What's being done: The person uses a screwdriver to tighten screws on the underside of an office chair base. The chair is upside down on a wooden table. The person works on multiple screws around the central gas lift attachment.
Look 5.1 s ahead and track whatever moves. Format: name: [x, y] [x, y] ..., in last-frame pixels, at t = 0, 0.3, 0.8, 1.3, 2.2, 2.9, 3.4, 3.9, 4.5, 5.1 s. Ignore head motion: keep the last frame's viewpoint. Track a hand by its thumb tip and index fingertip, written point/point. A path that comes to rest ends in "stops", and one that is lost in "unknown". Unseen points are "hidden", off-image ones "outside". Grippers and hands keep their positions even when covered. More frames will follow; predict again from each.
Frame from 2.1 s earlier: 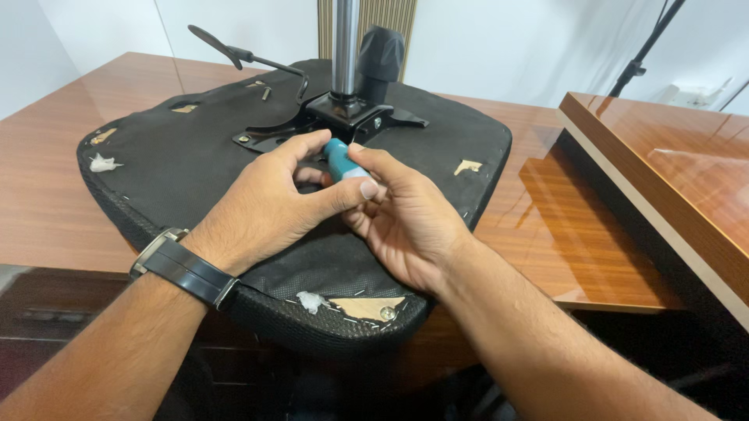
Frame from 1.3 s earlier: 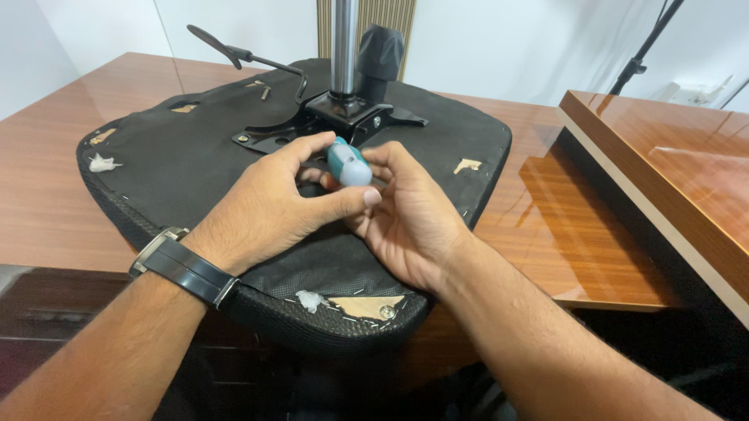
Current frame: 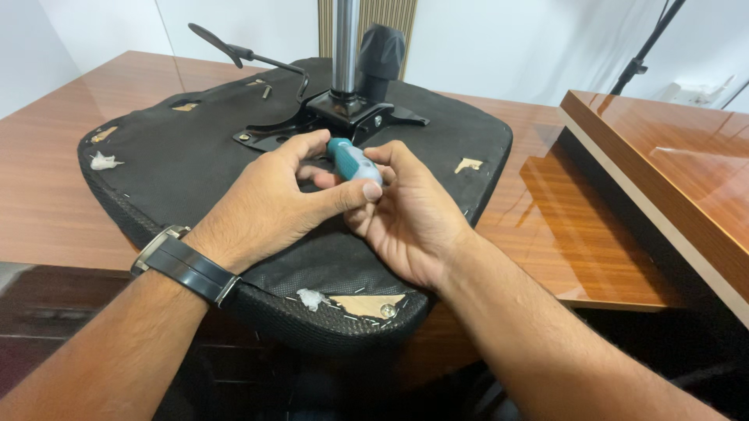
left hand: [369, 187]/[323, 136] [367, 188]/[344, 150] [368, 200]/[339, 142] [370, 199]/[338, 146] [367, 197]/[341, 150] [366, 200]/[344, 152] [367, 193]/[341, 151] [369, 201]/[344, 156] [364, 197]/[341, 152] [368, 198]/[344, 162]
right hand: [367, 144]/[339, 162] [353, 138]/[341, 159] [363, 126]/[335, 159] [371, 150]/[339, 162] [372, 146]/[337, 162] [367, 147]/[338, 164] [373, 122]/[336, 156] [359, 143]/[339, 159] stops

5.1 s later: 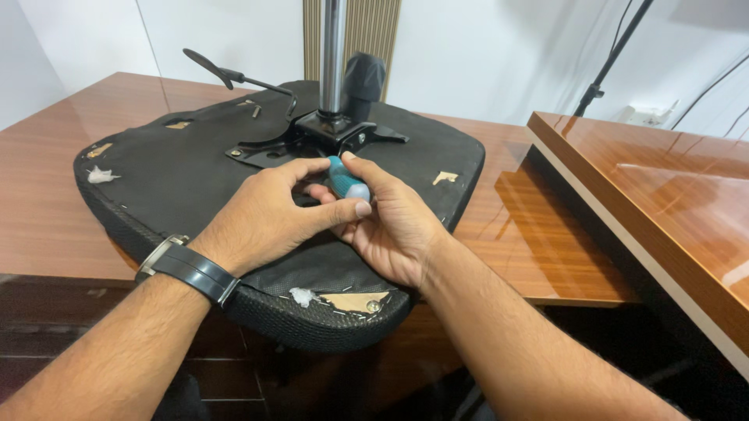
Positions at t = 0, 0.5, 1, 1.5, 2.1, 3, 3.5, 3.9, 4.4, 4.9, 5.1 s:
teal and grey screwdriver: [346, 181] [343, 188] [339, 183] [341, 182] [351, 184] [333, 179] [375, 164] [438, 142] [395, 134] [382, 131] [379, 136]
black office chair seat with gas lift: [309, 149] [309, 149] [309, 149] [309, 149] [309, 149] [309, 149] [309, 149] [309, 149] [300, 156] stops
left hand: [361, 210]/[338, 177] [360, 219]/[341, 167] [353, 218]/[335, 171] [359, 212]/[331, 162] [359, 224]/[335, 165] [344, 213]/[318, 146] [351, 213]/[311, 152] [396, 285]/[326, 195] [409, 339]/[358, 222] [371, 358]/[341, 231] [330, 365]/[326, 231]
right hand: [352, 155]/[330, 175] [343, 172]/[335, 179] [344, 173]/[338, 176] [354, 168]/[341, 177] [358, 163]/[328, 179] [334, 169]/[329, 176] [347, 164]/[364, 145] [413, 143]/[432, 117] [380, 142]/[390, 115] [362, 139]/[378, 111] [360, 148]/[375, 118]

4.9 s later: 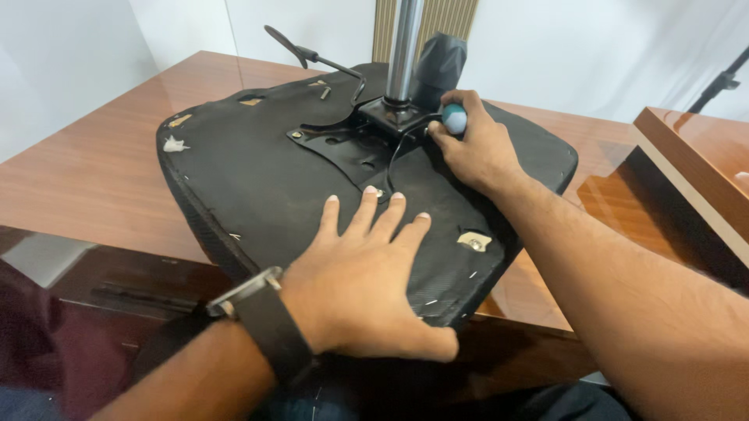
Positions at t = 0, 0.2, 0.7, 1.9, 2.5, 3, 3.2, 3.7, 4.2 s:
teal and grey screwdriver: [453, 118] [449, 123] [449, 128] [454, 135] [455, 176] [460, 199] [406, 189] [396, 170] [399, 175]
left hand: [437, 346]/[409, 218] [397, 347]/[395, 217] [379, 289]/[375, 203] [378, 234]/[345, 174] [399, 221]/[375, 164] [415, 209]/[387, 153] [388, 219]/[396, 131] [389, 181]/[390, 175] [397, 185]/[399, 176]
right hand: [432, 126]/[450, 98] [429, 135]/[446, 105] [429, 137]/[449, 107] [440, 147]/[450, 111] [425, 162]/[444, 136] [438, 195]/[457, 173] [368, 189]/[401, 151] [353, 170]/[383, 153] [359, 169]/[393, 147]

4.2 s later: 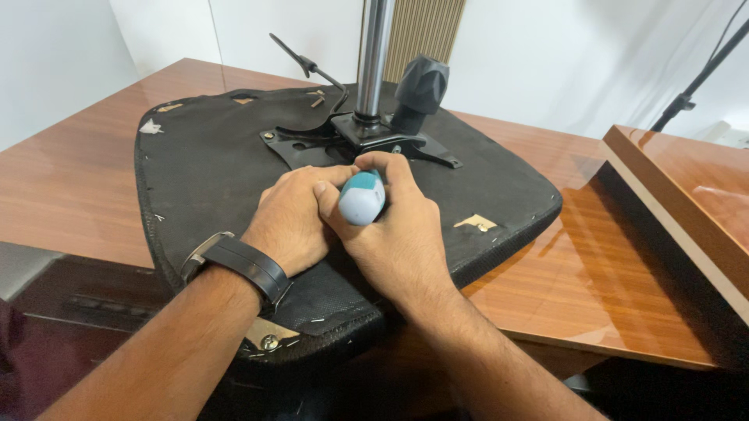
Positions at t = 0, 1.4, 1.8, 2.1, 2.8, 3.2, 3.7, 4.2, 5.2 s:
teal and grey screwdriver: [363, 195] [399, 175] [366, 189] [377, 199] [376, 199] [422, 200] [368, 239] [432, 203] [448, 218]
black office chair seat with gas lift: [345, 152] [345, 152] [345, 152] [345, 152] [345, 152] [350, 153] [368, 157] [363, 158] [357, 157]
left hand: [363, 204]/[367, 194] [357, 206]/[361, 182] [343, 209]/[364, 180] [361, 208]/[369, 187] [354, 206]/[370, 191] [376, 216]/[359, 164] [342, 192]/[353, 174] [317, 188]/[329, 140] [303, 172]/[319, 154]
right hand: [318, 189]/[359, 166] [364, 161]/[390, 162] [332, 188]/[362, 172] [336, 191]/[369, 169] [337, 187]/[368, 171] [391, 194]/[422, 175] [332, 237]/[377, 202] [410, 211]/[424, 177] [435, 239]/[434, 196]

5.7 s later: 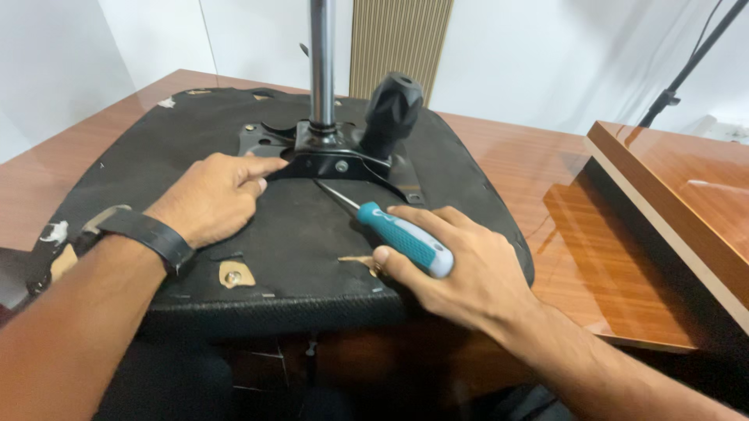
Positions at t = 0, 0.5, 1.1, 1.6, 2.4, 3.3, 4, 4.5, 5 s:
teal and grey screwdriver: [400, 235] [354, 246] [362, 241] [364, 234] [340, 246] [345, 238] [323, 226] [347, 260] [349, 252]
left hand: [261, 183]/[283, 164] [329, 213]/[320, 172] [357, 221]/[348, 177] [356, 216]/[346, 163] [332, 205]/[350, 170] [320, 184]/[326, 166] [332, 169]/[330, 192] [325, 153]/[311, 195] [347, 192]/[339, 257]
right hand: [384, 256]/[395, 214] [318, 270]/[329, 223] [345, 244]/[343, 262] [360, 231]/[351, 252] [329, 194]/[321, 215] [339, 183]/[324, 191] [337, 179]/[327, 192] [341, 183]/[331, 189] [350, 170]/[342, 179]

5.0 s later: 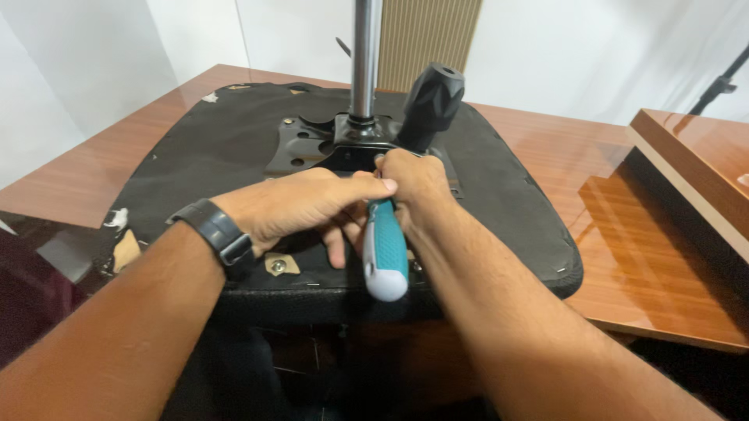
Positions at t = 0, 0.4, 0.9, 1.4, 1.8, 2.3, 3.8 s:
teal and grey screwdriver: [384, 237] [377, 237] [354, 237] [328, 213] [351, 235] [351, 232] [393, 251]
left hand: [387, 177]/[376, 242] [387, 192]/[369, 238] [390, 191]/[359, 236] [352, 167]/[373, 193] [379, 190]/[369, 220] [368, 191]/[361, 212] [402, 200]/[390, 231]
right hand: [382, 157]/[375, 165] [371, 157]/[372, 175] [364, 152]/[365, 167] [380, 160]/[371, 172] [363, 160]/[368, 177] [362, 159]/[371, 176] [372, 162]/[377, 189]

